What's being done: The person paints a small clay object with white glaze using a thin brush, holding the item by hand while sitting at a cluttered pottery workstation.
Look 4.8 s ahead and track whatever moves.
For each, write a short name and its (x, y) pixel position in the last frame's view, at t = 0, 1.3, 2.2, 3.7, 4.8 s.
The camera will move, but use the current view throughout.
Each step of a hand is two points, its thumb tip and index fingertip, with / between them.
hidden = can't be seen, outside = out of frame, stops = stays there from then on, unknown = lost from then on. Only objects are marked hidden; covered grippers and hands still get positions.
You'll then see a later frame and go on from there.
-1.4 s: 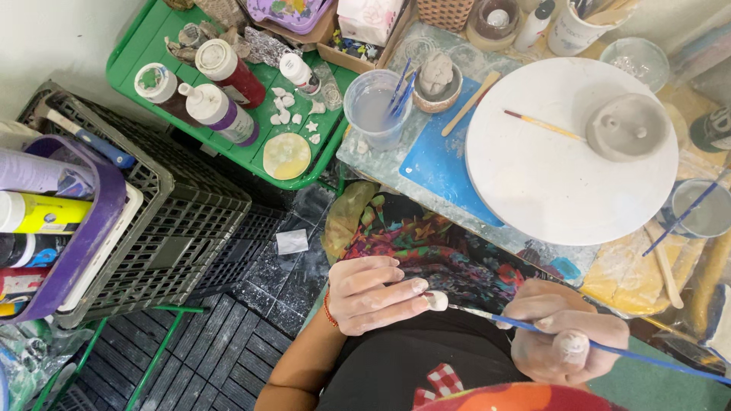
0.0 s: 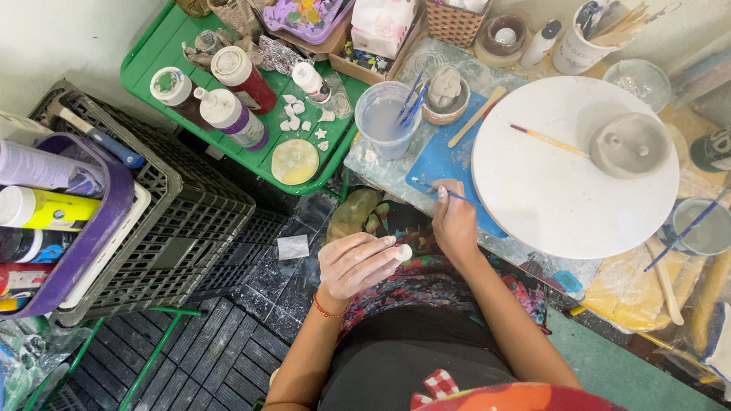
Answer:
small white clay piece: (403, 252) (436, 298) (436, 290) (428, 276) (426, 274)
thin blue paintbrush: (448, 192) (591, 319) (533, 353) (510, 340) (508, 334)
left hand: (398, 253)/(393, 247) (429, 293)/(428, 297) (433, 290)/(425, 287) (428, 273)/(415, 266) (432, 271)/(413, 267)
right hand: (441, 183)/(435, 180) (600, 325)/(567, 310) (529, 334)/(546, 331) (495, 324)/(526, 324) (486, 316)/(524, 317)

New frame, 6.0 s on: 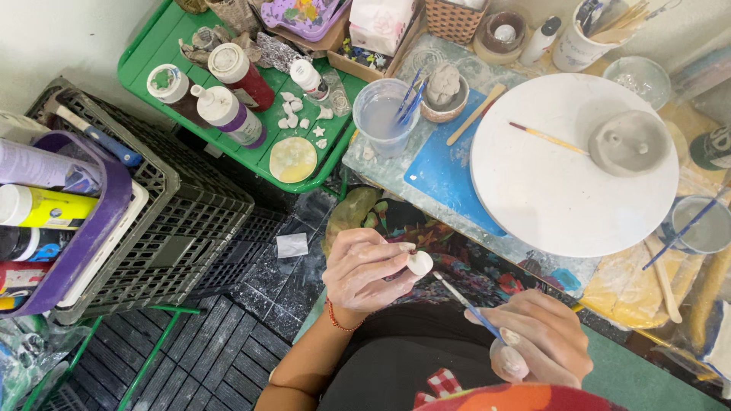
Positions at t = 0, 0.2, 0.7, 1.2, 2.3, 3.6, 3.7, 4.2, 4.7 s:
small white clay piece: (420, 264) (419, 260) (420, 262) (430, 265) (428, 260) (385, 237) stops
thin blue paintbrush: (493, 330) (486, 328) (491, 326) (490, 329) (491, 327) (446, 204) (450, 200) (449, 199) (470, 213)
left hand: (425, 262)/(406, 256) (424, 258)/(405, 254) (424, 262)/(405, 255) (431, 261)/(418, 260) (424, 262)/(414, 255) (383, 236)/(375, 233) stops
right hand: (502, 330)/(507, 314) (484, 324)/(487, 310) (488, 330)/(504, 313) (487, 326)/(497, 316) (497, 336)/(506, 327) (435, 193)/(436, 185) (440, 190)/(440, 185) (435, 189)/(437, 182) (450, 198)/(446, 195)

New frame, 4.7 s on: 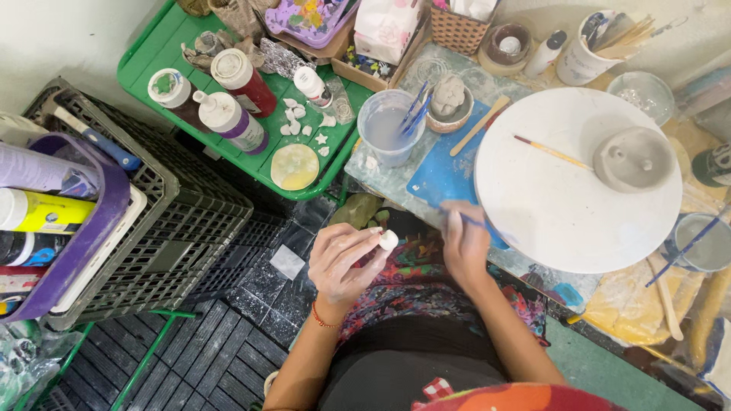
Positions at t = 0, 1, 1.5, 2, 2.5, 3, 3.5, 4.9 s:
small white clay piece: (388, 240) (435, 262) (439, 263) (444, 269) (448, 271) (448, 273) (447, 271) (456, 290)
thin blue paintbrush: (472, 220) (486, 324) (490, 329) (492, 329) (494, 335) (497, 332) (496, 338) (550, 357)
left hand: (389, 242)/(378, 235) (429, 269)/(424, 258) (429, 269)/(432, 265) (434, 274)/(438, 263) (439, 273)/(440, 266) (437, 283)/(436, 271) (437, 276)/(442, 276) (419, 305)/(455, 298)
right hand: (452, 205)/(448, 202) (478, 336)/(497, 321) (489, 332)/(499, 320) (491, 331)/(505, 324) (491, 337)/(500, 325) (488, 334)/(505, 326) (490, 343)/(505, 331) (533, 348)/(549, 330)

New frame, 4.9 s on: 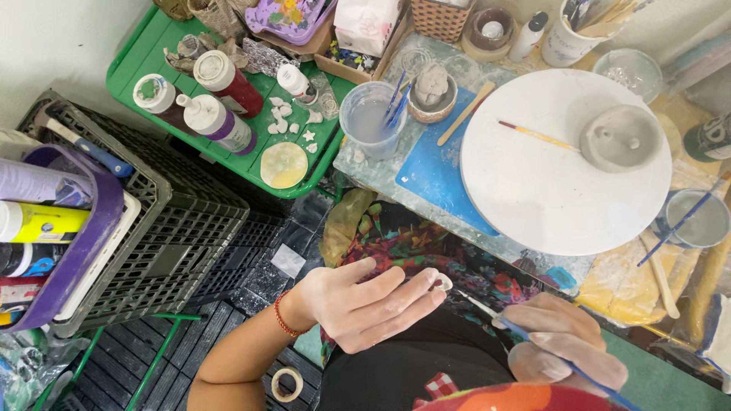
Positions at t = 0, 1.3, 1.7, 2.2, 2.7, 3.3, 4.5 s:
small white clay piece: (442, 282) (439, 272) (440, 270) (440, 262) (443, 254) (445, 249) (444, 246)
thin blue paintbrush: (541, 346) (517, 330) (505, 327) (520, 336) (514, 333) (508, 325) (512, 323)
left hand: (407, 298)/(440, 290) (405, 294)/(434, 277) (407, 291)/(437, 274) (427, 271)/(436, 258) (432, 264)/(435, 258) (432, 262)/(436, 257) (437, 260)/(437, 247)
right hand: (524, 338)/(540, 319) (509, 332)/(518, 310) (499, 329)/(507, 312) (509, 324)/(529, 319) (500, 324)/(515, 310) (495, 310)/(500, 295) (501, 311)/(509, 305)

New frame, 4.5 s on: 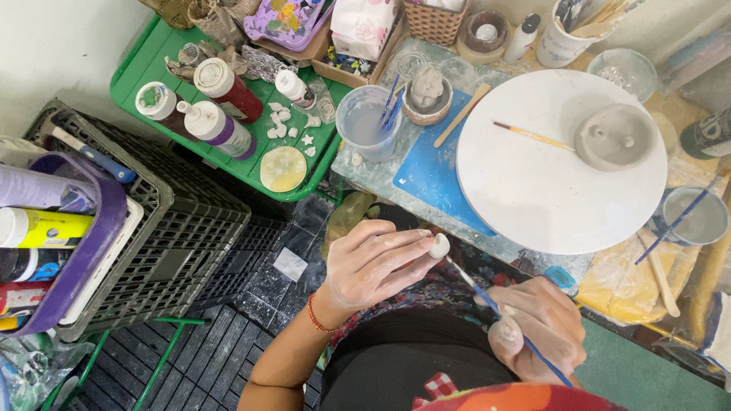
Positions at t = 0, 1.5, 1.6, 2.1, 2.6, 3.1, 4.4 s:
thin blue paintbrush: (508, 321) (510, 324) (513, 325) (503, 317) (502, 324) (491, 315) (506, 322)
left hand: (432, 260)/(431, 246) (430, 262)/(426, 255) (430, 263)/(425, 255) (432, 261)/(427, 254) (428, 261)/(422, 255) (430, 263)/(423, 259) (424, 258)/(416, 237)
right hand: (497, 309)/(505, 303) (500, 315)/(507, 305) (506, 323)/(519, 307) (498, 319)/(512, 305) (497, 318)/(506, 310) (480, 305)/(499, 305) (493, 310)/(503, 310)

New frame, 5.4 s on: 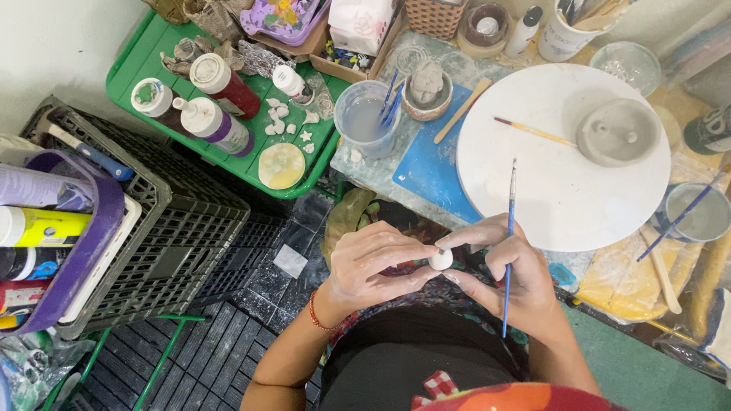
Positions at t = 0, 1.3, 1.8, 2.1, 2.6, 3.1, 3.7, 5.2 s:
small white clay piece: (441, 258) (446, 289) (458, 310) (449, 309) (380, 254) (380, 246) (382, 244) (426, 288)
thin blue paintbrush: (509, 249) (516, 268) (547, 285) (551, 293) (512, 240) (442, 204) (436, 203) (564, 340)
left hand: (434, 273)/(430, 246) (442, 303)/(435, 274) (444, 316)/(449, 309) (442, 314)/(443, 309) (382, 261)/(365, 248) (383, 252)/(363, 244) (388, 248)/(377, 246) (431, 285)/(388, 297)
right hand: (450, 276)/(494, 270) (457, 303)/(508, 292) (587, 303)/(532, 283) (549, 300)/(560, 280) (488, 226)/(491, 221) (425, 193)/(433, 185) (419, 195)/(426, 184) (496, 345)/(541, 311)

